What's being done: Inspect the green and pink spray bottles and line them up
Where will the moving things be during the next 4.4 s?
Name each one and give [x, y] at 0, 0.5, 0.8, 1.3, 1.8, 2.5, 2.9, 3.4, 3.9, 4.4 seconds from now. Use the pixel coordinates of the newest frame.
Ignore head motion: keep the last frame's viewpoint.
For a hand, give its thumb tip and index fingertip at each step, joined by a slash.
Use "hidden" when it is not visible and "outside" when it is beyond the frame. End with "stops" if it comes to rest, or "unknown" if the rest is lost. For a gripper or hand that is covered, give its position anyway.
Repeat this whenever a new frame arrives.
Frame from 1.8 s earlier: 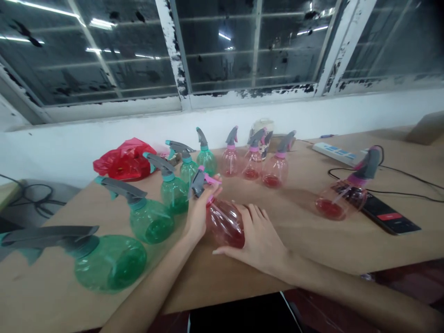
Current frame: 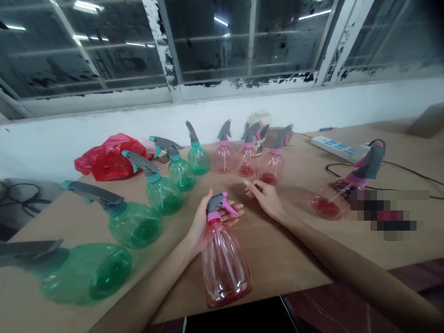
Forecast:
pink spray bottle with grey trigger head: [224, 256] [220, 265] [224, 264] [220, 274] [223, 264] [219, 254] [220, 256] [222, 261] [223, 258] [218, 244]
left hand: [212, 190]/[232, 201] [211, 189]/[228, 202] [216, 193]/[236, 204] [221, 196]/[232, 215] [217, 194]/[236, 206] [211, 190]/[228, 201] [212, 191]/[229, 200] [214, 192]/[231, 203] [213, 192]/[230, 200] [211, 181]/[225, 186]

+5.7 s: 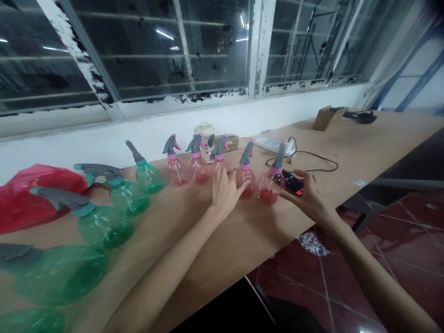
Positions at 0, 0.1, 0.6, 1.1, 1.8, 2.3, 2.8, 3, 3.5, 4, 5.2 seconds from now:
pink spray bottle with grey trigger head: [270, 184] [270, 184] [269, 193] [195, 226] [173, 266] [179, 294] [179, 300] [174, 302] [185, 289] [173, 287] [180, 289]
left hand: [251, 181]/[240, 171] [250, 179]/[238, 169] [242, 180]/[234, 171] [198, 227]/[188, 199] [160, 221]/[169, 206] [172, 225]/[183, 224] [172, 223]/[177, 233] [167, 221]/[177, 231] [170, 221]/[187, 224] [156, 217]/[175, 223] [162, 219]/[180, 223]
right hand: [278, 193]/[292, 174] [272, 193]/[286, 170] [263, 201]/[274, 184] [186, 258]/[199, 224] [189, 204]/[193, 207] [195, 207]/[195, 208] [192, 222]/[188, 210] [193, 222]/[189, 210] [197, 216]/[190, 204] [197, 215]/[193, 203] [199, 214]/[196, 203]

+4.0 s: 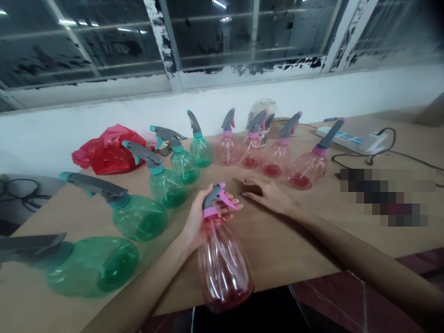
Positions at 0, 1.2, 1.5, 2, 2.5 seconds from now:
pink spray bottle with grey trigger head: [223, 256] [229, 260] [229, 266] [229, 261] [230, 269]
left hand: [212, 186]/[230, 196] [215, 189]/[235, 198] [220, 193]/[230, 205] [219, 190]/[236, 199] [220, 193]/[231, 207]
right hand: [245, 194]/[240, 181] [246, 194]/[243, 182] [245, 194]/[243, 183] [246, 194]/[244, 183] [249, 187]/[248, 184]

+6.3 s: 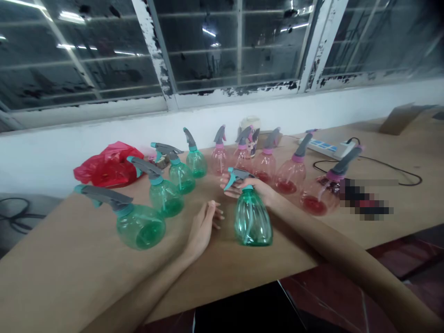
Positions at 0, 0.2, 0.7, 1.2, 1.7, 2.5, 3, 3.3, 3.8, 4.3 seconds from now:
green spray bottle with grey trigger head: [252, 215] [259, 225] [260, 220] [253, 219] [257, 224] [262, 234] [255, 231] [256, 231] [256, 228] [253, 226]
left hand: [214, 204]/[220, 208] [216, 205]/[217, 208] [211, 202]/[211, 205] [215, 209]/[213, 204] [219, 214]/[213, 201] [222, 217]/[215, 202] stops
right hand: [239, 189]/[228, 177] [237, 196]/[226, 189] [239, 185]/[238, 185] [237, 184]/[230, 185] [236, 184]/[235, 190] [237, 180]/[230, 198] [242, 177]/[229, 191] [242, 177]/[228, 192] [241, 177]/[234, 187] [242, 176]/[233, 188]

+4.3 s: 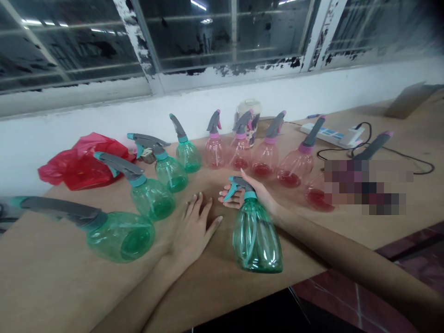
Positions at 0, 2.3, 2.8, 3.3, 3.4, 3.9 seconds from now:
green spray bottle with grey trigger head: [256, 233] [84, 308] [83, 312] [77, 307] stops
green spray bottle with grey trigger head: [118, 235] [137, 240] [240, 225] [253, 231] [250, 234] [252, 216]
left hand: [219, 219]/[211, 201] [102, 325]/[46, 305] [104, 332]/[41, 310] outside/[169, 296] [230, 320]/[192, 257] [265, 248]/[241, 220]
right hand: [241, 172]/[231, 186] [96, 249]/[124, 219] [231, 227]/[232, 204] [252, 217]/[256, 211] [253, 212]/[255, 211] [243, 171]/[234, 176]

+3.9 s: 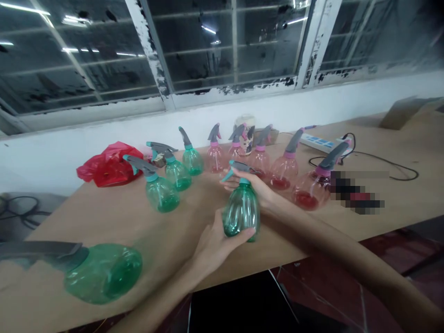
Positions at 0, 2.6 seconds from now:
green spray bottle with grey trigger head: [242, 210] [254, 231]
left hand: [247, 231]/[232, 212] [239, 177]/[221, 183]

